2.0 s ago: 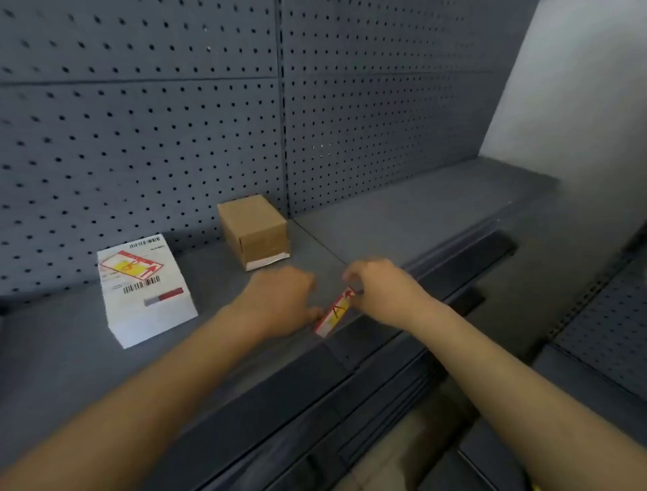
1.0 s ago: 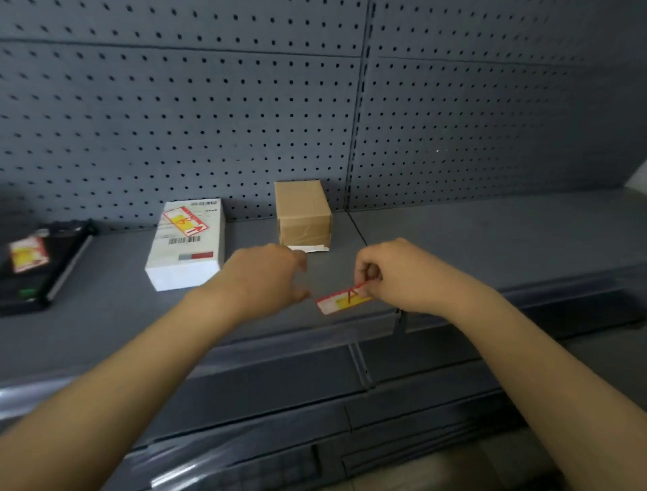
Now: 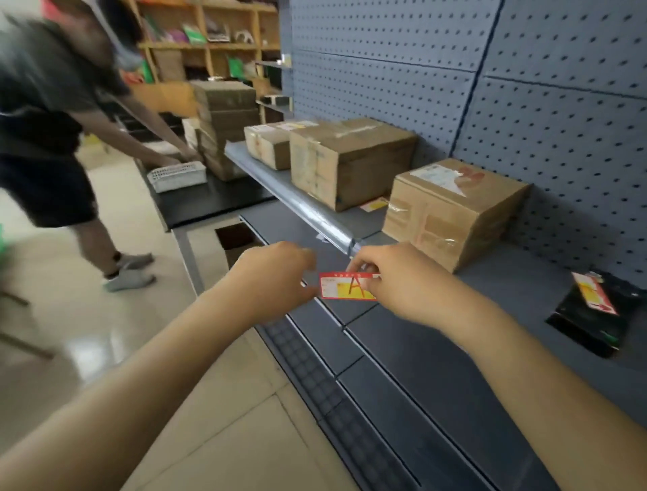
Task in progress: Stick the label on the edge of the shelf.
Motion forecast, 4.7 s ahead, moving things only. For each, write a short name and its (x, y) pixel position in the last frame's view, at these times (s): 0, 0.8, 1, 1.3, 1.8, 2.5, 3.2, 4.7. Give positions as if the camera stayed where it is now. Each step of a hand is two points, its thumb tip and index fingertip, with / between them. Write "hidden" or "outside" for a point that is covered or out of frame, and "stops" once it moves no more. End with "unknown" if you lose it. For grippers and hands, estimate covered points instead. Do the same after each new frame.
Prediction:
red and yellow label marked A: (349, 286) (228, 191) (220, 178) (217, 167) (246, 159) (248, 152) (246, 159) hidden
left hand: (324, 286)/(316, 266) (212, 187)/(206, 182) (209, 176)/(206, 173) (210, 164)/(213, 158) (236, 156)/(245, 153) (240, 154)/(246, 158) (239, 154)/(247, 156) (256, 172)/(272, 169)
right hand: (366, 279)/(345, 274) (235, 188)/(226, 186) (228, 175)/(219, 173) (223, 163)/(216, 164) (251, 156)/(248, 157) (251, 149)/(251, 149) (252, 154)/(253, 153) (256, 174)/(268, 176)

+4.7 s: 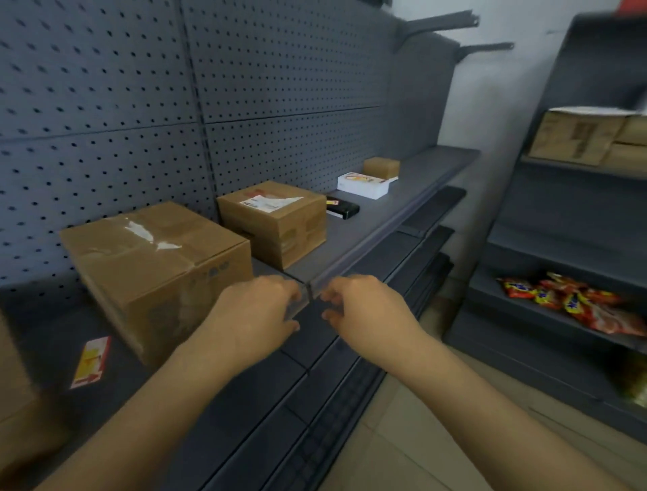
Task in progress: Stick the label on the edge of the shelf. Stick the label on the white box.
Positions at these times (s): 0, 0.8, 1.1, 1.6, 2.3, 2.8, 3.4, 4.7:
left hand: (305, 316)/(304, 292) (406, 236)/(402, 224) (404, 210)/(400, 201) (412, 189)/(404, 184) (379, 176)/(374, 171) (364, 174)/(357, 171) (360, 174)/(355, 172) (369, 183)/(360, 177)
right hand: (324, 304)/(322, 294) (424, 236)/(419, 228) (420, 213)/(416, 207) (425, 187)/(422, 188) (388, 175)/(383, 172) (360, 173)/(357, 172) (354, 182)/(351, 181) (373, 169)/(366, 163)

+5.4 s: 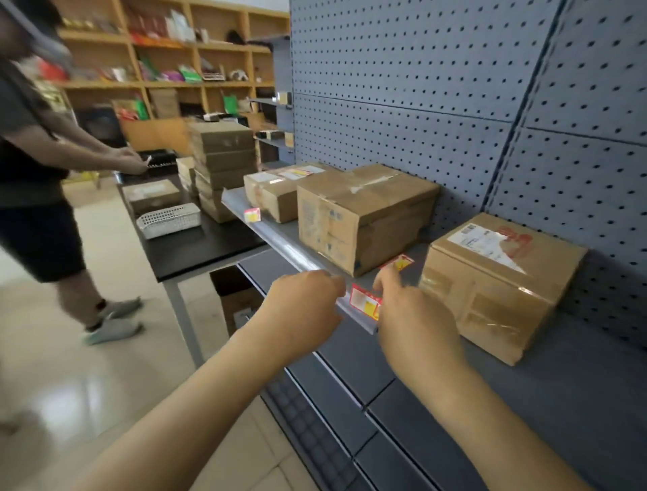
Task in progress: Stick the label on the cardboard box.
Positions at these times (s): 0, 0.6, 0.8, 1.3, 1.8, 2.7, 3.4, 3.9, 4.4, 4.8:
red and yellow label marked B: (366, 302) (290, 258) (296, 248) (311, 245) (316, 249) (318, 255) (314, 260) (309, 255) stops
red and yellow label marked C: (401, 263) (401, 263) (401, 263) (401, 263) (401, 263) (401, 263) (401, 263) (401, 263) (394, 261) (375, 283)
left hand: (343, 306)/(346, 286) (273, 249)/(276, 236) (281, 239)/(286, 232) (289, 239)/(306, 230) (273, 263)/(287, 260) (293, 247)/(310, 250) (296, 246)/(306, 249) (319, 262)/(323, 263) (327, 285)/(331, 279) (348, 274)/(356, 271)
right hand: (395, 303)/(382, 273) (303, 250)/(293, 235) (304, 239)/(297, 231) (313, 236)/(309, 228) (311, 239)/(308, 235) (312, 245)/(312, 241) (307, 248)/(311, 242) (347, 277)/(344, 270) (380, 276)/(384, 264) (377, 283)/(374, 275)

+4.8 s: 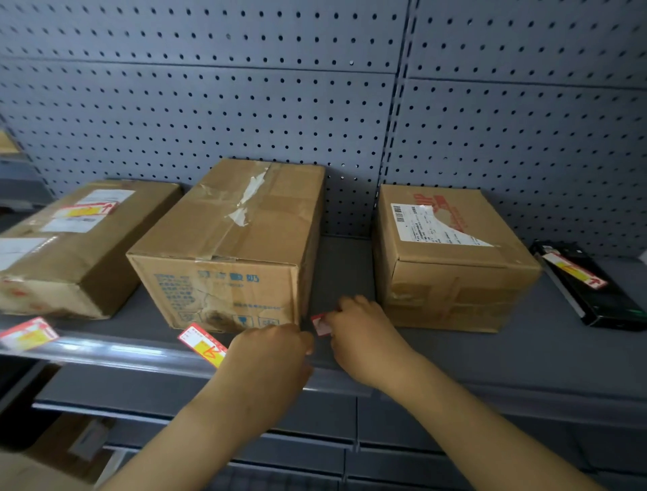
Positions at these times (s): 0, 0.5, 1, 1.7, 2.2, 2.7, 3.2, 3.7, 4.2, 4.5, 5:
red and yellow label marked C: (321, 324) (330, 328) (329, 327) (388, 343) (478, 374) (500, 385) (490, 378) (493, 375) (476, 370) (471, 384) (472, 391)
left hand: (310, 352)/(312, 337) (308, 346)/(310, 330) (317, 344)/(317, 327) (370, 362)/(370, 354) (428, 385)/(430, 378) (446, 397)/(446, 378) (403, 453)/(427, 425) (423, 404)/(434, 393) (441, 394)/(455, 382) (436, 401)/(456, 386) (450, 395)/(459, 378)
right hand: (338, 331)/(322, 319) (332, 331)/(329, 309) (336, 331)/(330, 309) (395, 341)/(384, 336) (490, 362)/(473, 362) (512, 379)/(497, 374) (507, 372)/(490, 366) (508, 368)/(495, 363) (493, 363)/(482, 358) (480, 372)/(471, 370) (488, 374)/(470, 357)

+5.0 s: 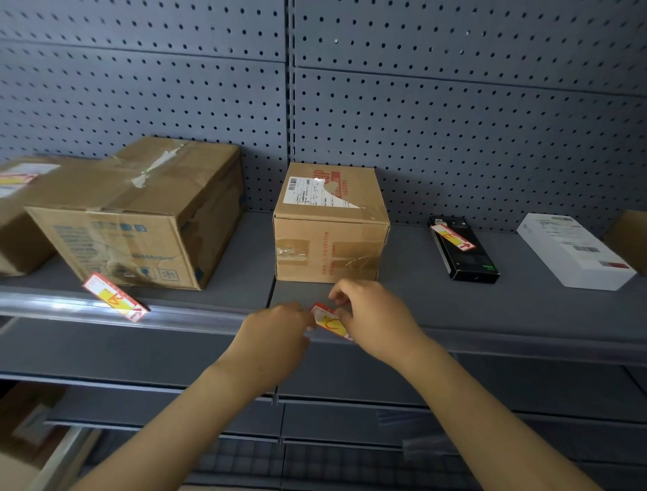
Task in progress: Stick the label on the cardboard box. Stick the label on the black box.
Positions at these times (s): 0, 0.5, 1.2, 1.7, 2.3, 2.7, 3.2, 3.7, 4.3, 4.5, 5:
red and yellow label marked D: (14, 179) (14, 179) (14, 179) (14, 179) (14, 179) (1, 183) (17, 186) (6, 185) (18, 186) (62, 219) (312, 404)
left hand: (307, 323)/(321, 312) (260, 316)/(262, 303) outside outside outside outside outside outside outside outside/(16, 189) (239, 381)/(269, 359)
right hand: (339, 306)/(328, 294) (309, 306)/(301, 299) outside outside outside outside outside/(5, 172) outside outside (22, 211)/(11, 186) (292, 427)/(291, 385)

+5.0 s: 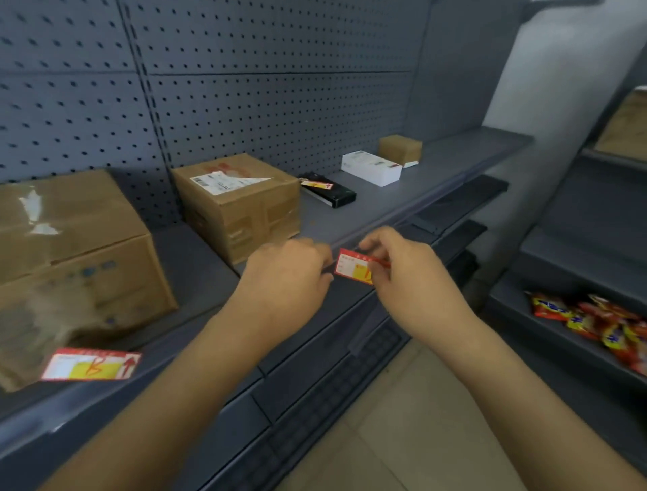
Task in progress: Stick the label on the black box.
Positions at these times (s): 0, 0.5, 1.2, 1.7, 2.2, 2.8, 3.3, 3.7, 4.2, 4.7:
red and yellow label marked D: (359, 267) (420, 227) (421, 206) (392, 200) (383, 201) (380, 201) (380, 202) (384, 211) stops
left hand: (336, 264)/(333, 253) (402, 218)/(399, 211) (408, 201)/(402, 202) (380, 209)/(377, 214) (376, 215)/(375, 217) (377, 216)/(377, 211) (378, 215)/(376, 215) (377, 218)/(376, 218) (383, 217)/(381, 214) (368, 195)/(366, 202)
right hand: (372, 264)/(359, 247) (435, 223)/(423, 218) (432, 203)/(424, 201) (399, 196)/(392, 194) (388, 196)/(383, 194) (383, 196)/(379, 193) (382, 198)/(378, 194) (384, 207)/(380, 206) (385, 211)/(378, 209) (385, 196)/(375, 193)

